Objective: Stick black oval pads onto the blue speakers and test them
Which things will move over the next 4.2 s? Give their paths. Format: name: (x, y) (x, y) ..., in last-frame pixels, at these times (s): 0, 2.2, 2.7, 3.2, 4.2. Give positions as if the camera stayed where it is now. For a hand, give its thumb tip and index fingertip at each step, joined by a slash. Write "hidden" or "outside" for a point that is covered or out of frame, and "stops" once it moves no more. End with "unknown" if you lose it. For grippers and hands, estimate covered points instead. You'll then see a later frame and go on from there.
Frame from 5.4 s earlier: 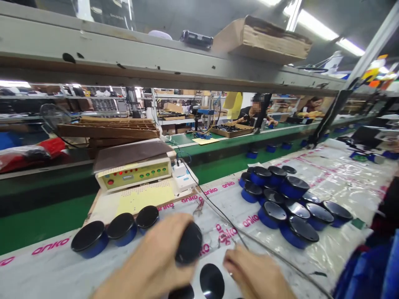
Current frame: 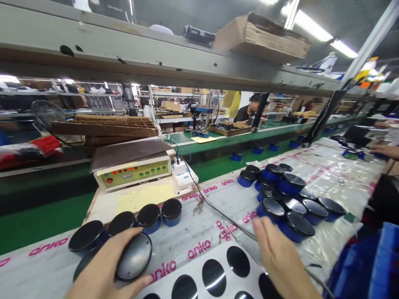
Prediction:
blue speaker with black top: (133, 257) (121, 244) stops
blue speaker with black top: hidden (156, 272) (164, 281) (158, 247) hidden
thin black test cable: (224, 216) hidden hidden (225, 224) hidden
left hand: (140, 265)/(135, 232) (170, 287)/(166, 238) (156, 295)/(170, 278) (160, 256)/(162, 225) (148, 229)/(180, 237)

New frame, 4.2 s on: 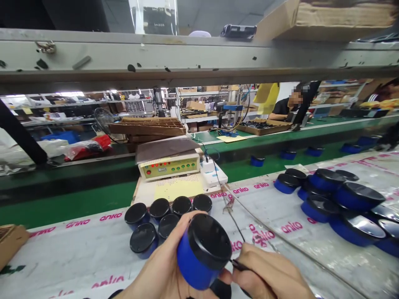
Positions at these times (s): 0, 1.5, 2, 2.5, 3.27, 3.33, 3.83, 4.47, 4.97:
blue speaker with black top: (204, 250) hidden (219, 227) (222, 228) stops
blue speaker with black top: hidden (251, 161) (251, 161) (240, 173) (201, 216) (205, 219) (228, 236) (219, 191) (227, 203)
thin black test cable: hidden hidden (246, 191) (242, 188) (228, 181) (225, 183) (221, 192) (265, 199) (264, 194)

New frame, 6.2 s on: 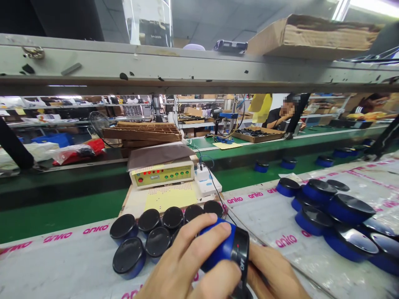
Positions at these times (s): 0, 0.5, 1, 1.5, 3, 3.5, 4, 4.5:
blue speaker with black top: (226, 252) (224, 257) (217, 225) (235, 243) hidden hidden (232, 246) (232, 246)
blue speaker with black top: hidden hidden (318, 219) (310, 217) (244, 282) (233, 271) (187, 190) (238, 209)
thin black test cable: (219, 199) (234, 209) (247, 218) (262, 213) (225, 205) (247, 209) (266, 213) (247, 186)
left hand: (228, 280)/(242, 256) (233, 276)/(225, 265) (218, 239)/(220, 206) (251, 267)/(242, 222) (249, 295)/(249, 287) (243, 294)/(233, 287) (202, 209)/(191, 177) (241, 222)/(238, 202)

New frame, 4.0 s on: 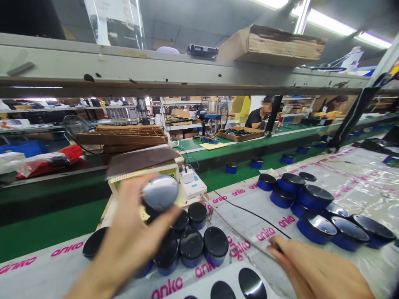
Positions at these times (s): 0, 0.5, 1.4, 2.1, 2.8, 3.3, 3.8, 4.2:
blue speaker with black top: (160, 195) (220, 207) (215, 211) stops
blue speaker with black top: hidden hidden (230, 154) (182, 225) (190, 259) (205, 275) (165, 210) (245, 236)
thin black test cable: (243, 208) (230, 184) (235, 180) (194, 185) (195, 189) (224, 197) (249, 204) (242, 194)
white power strip with adapter: (192, 184) (192, 184) (193, 174) (189, 177) stops
left hand: (179, 212)/(167, 181) (224, 219)/(221, 200) (218, 188)/(218, 186) (187, 219)/(198, 202) (209, 298)/(191, 226) (208, 294)/(213, 293) (191, 224)/(180, 195) (254, 245)/(243, 218)
right hand: (271, 252)/(263, 244) (240, 203)/(244, 205) (231, 152)/(246, 154) (223, 233)/(221, 249) (222, 269)/(203, 266) unknown

